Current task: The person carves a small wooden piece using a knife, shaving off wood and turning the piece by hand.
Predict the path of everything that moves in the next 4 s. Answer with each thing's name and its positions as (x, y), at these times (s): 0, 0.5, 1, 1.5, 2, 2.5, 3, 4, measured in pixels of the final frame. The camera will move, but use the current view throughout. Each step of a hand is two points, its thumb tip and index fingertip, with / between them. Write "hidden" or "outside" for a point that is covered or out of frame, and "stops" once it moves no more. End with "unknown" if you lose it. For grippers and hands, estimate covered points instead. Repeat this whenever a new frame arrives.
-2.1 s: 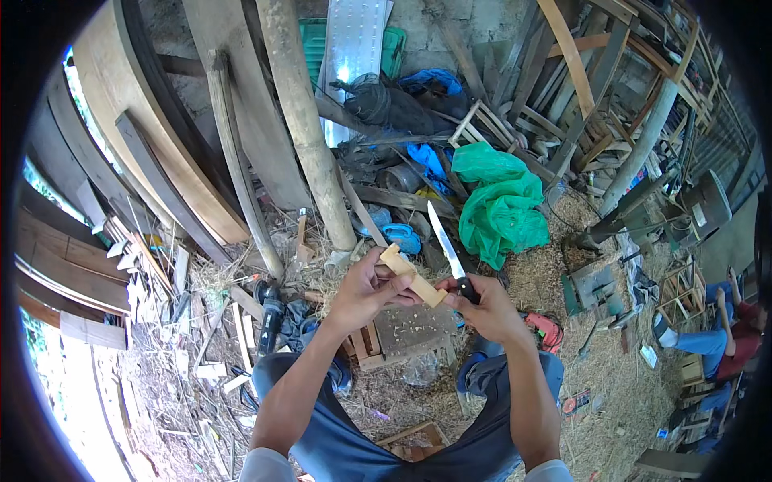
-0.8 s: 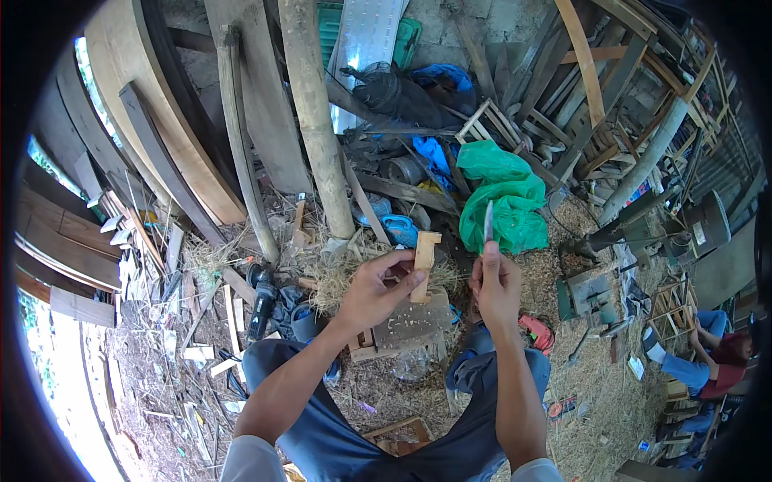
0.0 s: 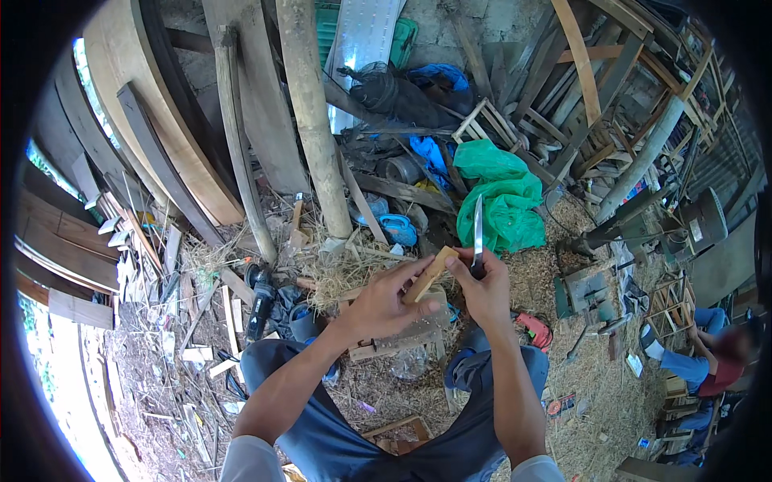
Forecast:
small notched wooden piece: (429, 275) (426, 277) (421, 265) (401, 268) (390, 310) stops
black-handled knife: (478, 239) (466, 243) (478, 239) (449, 254) (412, 326) (410, 325) (409, 325) (402, 316)
left hand: (431, 292)/(432, 262) (420, 282)/(429, 278) (412, 265)/(406, 254) (399, 268)/(396, 259) (388, 301)/(384, 291) (394, 299)/(390, 284) stops
right hand: (451, 261)/(455, 256) (447, 261)/(454, 261) (458, 255)/(456, 269) (448, 277)/(448, 275) (410, 339)/(415, 335) (414, 342)/(417, 336) (412, 347)/(420, 335) (401, 343)/(409, 331)

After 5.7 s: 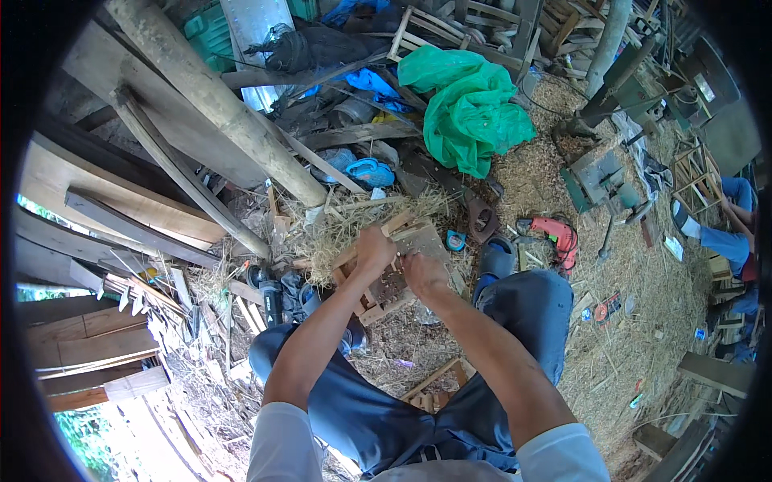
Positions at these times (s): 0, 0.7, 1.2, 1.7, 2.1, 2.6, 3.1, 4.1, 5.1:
small notched wooden piece: (394, 258) (379, 258) (381, 258) (384, 258) (388, 250) (388, 253) (383, 256) (375, 239) (383, 260)
black-handled knife: (402, 257) (393, 266) (391, 278) (391, 275) (396, 268) (402, 261) (401, 256) (421, 200) (397, 279)
left hand: (387, 242)/(382, 231) (374, 254)/(369, 242) (376, 254)/(369, 242) (384, 258)/(378, 241) (389, 254)/(385, 238) (387, 248)/(383, 233) (381, 254)/(372, 242) (368, 236)/(363, 225) (381, 257)/(375, 241)
right hand: (404, 262)/(416, 263) (402, 280)/(405, 277) (399, 292)/(406, 282) (399, 280)/(408, 277) (398, 269)/(402, 271) (412, 267)/(416, 265) (399, 266)/(406, 265) (409, 220)/(416, 229) (405, 292)/(412, 280)

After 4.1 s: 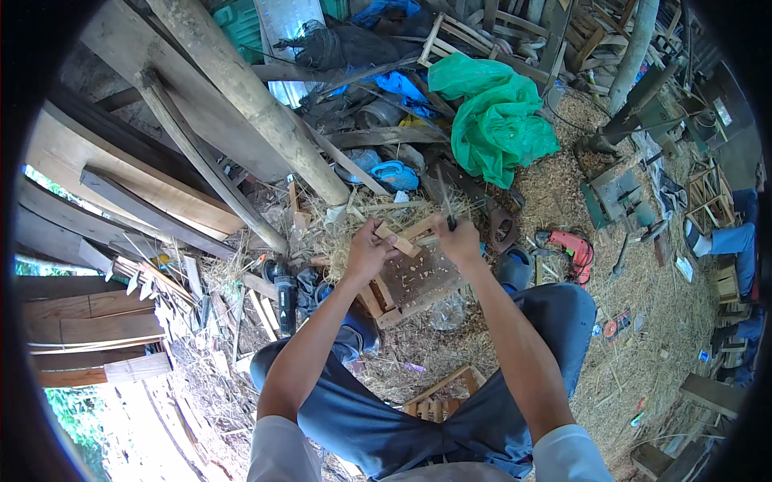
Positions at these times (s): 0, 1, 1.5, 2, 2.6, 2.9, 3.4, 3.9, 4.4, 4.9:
small notched wooden piece: (398, 241) (404, 262) (402, 260) (404, 257) (407, 210) (414, 222) (408, 212) (408, 220) (415, 208) (387, 203)
black-handled knife: (446, 205) (418, 282) (407, 275) (430, 243) (426, 158) (422, 164) (418, 163) (414, 190) (430, 150) (442, 145)
left hand: (392, 237)/(386, 226) (402, 259)/(397, 243) (403, 260)/(399, 246) (401, 258)/(397, 243) (398, 244)/(400, 239) (404, 251)/(404, 247) (394, 238)/(392, 238) (407, 227)/(401, 208) (407, 225)/(401, 210) (387, 206)/(382, 198)
right hand: (433, 224)/(439, 233) (425, 295)/(432, 284) (415, 281)/(422, 277) (425, 255)/(431, 264) (418, 216)/(420, 208) (429, 223)/(428, 212) (430, 215)/(429, 212) (433, 215)/(435, 206) (427, 206)/(426, 214) (448, 187)/(453, 200)

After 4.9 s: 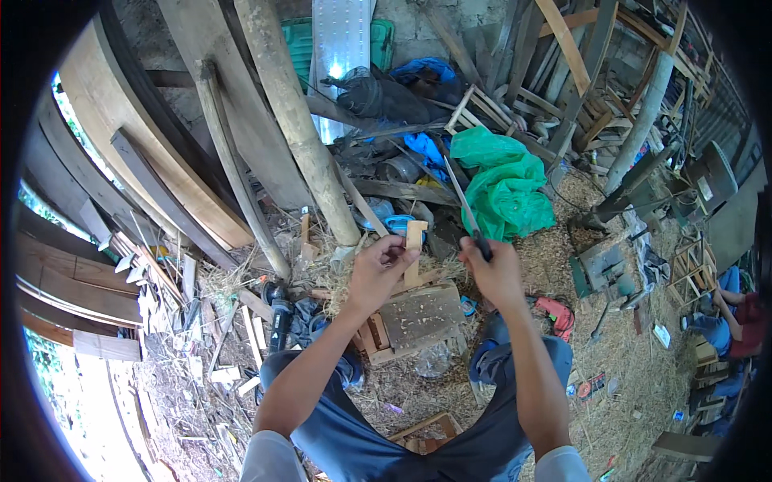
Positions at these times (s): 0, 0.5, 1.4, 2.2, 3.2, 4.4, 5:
small notched wooden piece: (414, 251) (427, 267) (397, 299) (403, 310) stops
black-handled knife: (467, 211) (451, 212) (422, 308) (413, 321) (404, 328) stops
left hand: (414, 253)/(409, 245) (426, 265)/(422, 254) (397, 295)/(395, 284) (400, 310)/(395, 295) (396, 308)/(390, 294) (394, 315)/(399, 297) (394, 313)/(394, 299)
right hand: (466, 246)/(467, 257) (446, 249)/(447, 240) (429, 316)/(436, 311) (416, 339)/(423, 328) (408, 343)/(414, 336) (406, 335)/(413, 329) (413, 344)/(416, 338)

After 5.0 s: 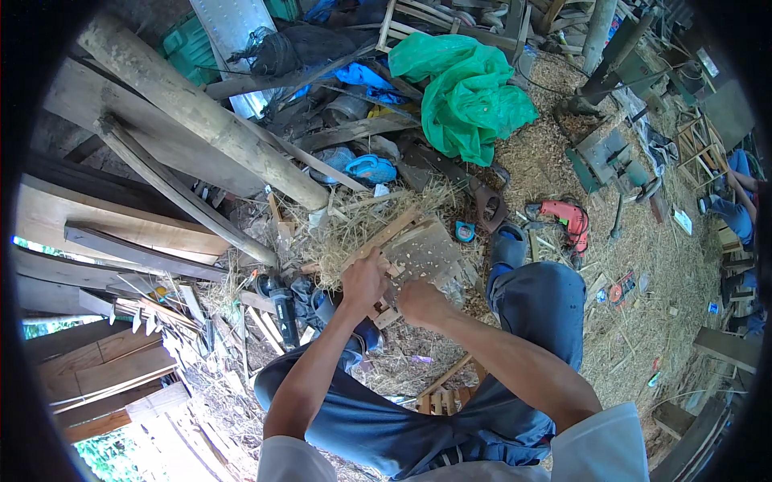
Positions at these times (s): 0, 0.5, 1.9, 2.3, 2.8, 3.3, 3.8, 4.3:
small notched wooden piece: (390, 266) (389, 266) (373, 224) (363, 235) (359, 232) (357, 232) (353, 242) (347, 261)
black-handled knife: (396, 286) (393, 281) (400, 126) (368, 132) (358, 142) (368, 130) (353, 154) (360, 153)
left hand: (380, 270)/(376, 255) (382, 270)/(377, 252) (353, 262)/(359, 235) (359, 241)/(349, 228) (362, 240)/(353, 217) (350, 236)/(352, 215) (336, 240)/(362, 215) (328, 240)/(374, 254)
right hand: (408, 301)/(412, 292) (404, 294)/(407, 287) (398, 192)/(394, 186) (369, 192)/(370, 183) (365, 211)/(368, 208) (371, 176)/(372, 182) (354, 219)/(353, 186) (354, 221)/(366, 208)

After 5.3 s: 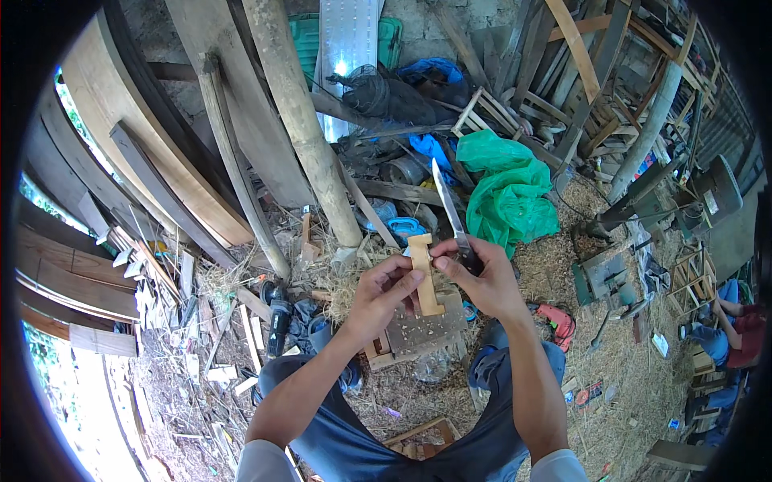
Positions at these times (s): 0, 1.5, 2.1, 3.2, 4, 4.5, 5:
small notched wooden piece: (423, 275) (420, 261) (423, 279) (391, 317) (403, 310) stops
black-handled knife: (454, 218) (443, 226) (476, 210) (429, 318) (426, 332) stops
left hand: (419, 273)/(423, 273) (420, 283)/(416, 279) (420, 287)/(420, 280) (400, 328)/(399, 320) (401, 311)/(396, 300) (401, 308)/(393, 285) (402, 307)/(396, 292)
right hand: (439, 263)/(439, 255) (436, 268)/(440, 262) (445, 252)/(450, 261) (429, 324)/(434, 316) (430, 351)/(434, 338) (433, 351)/(438, 332) (426, 351)/(431, 338)

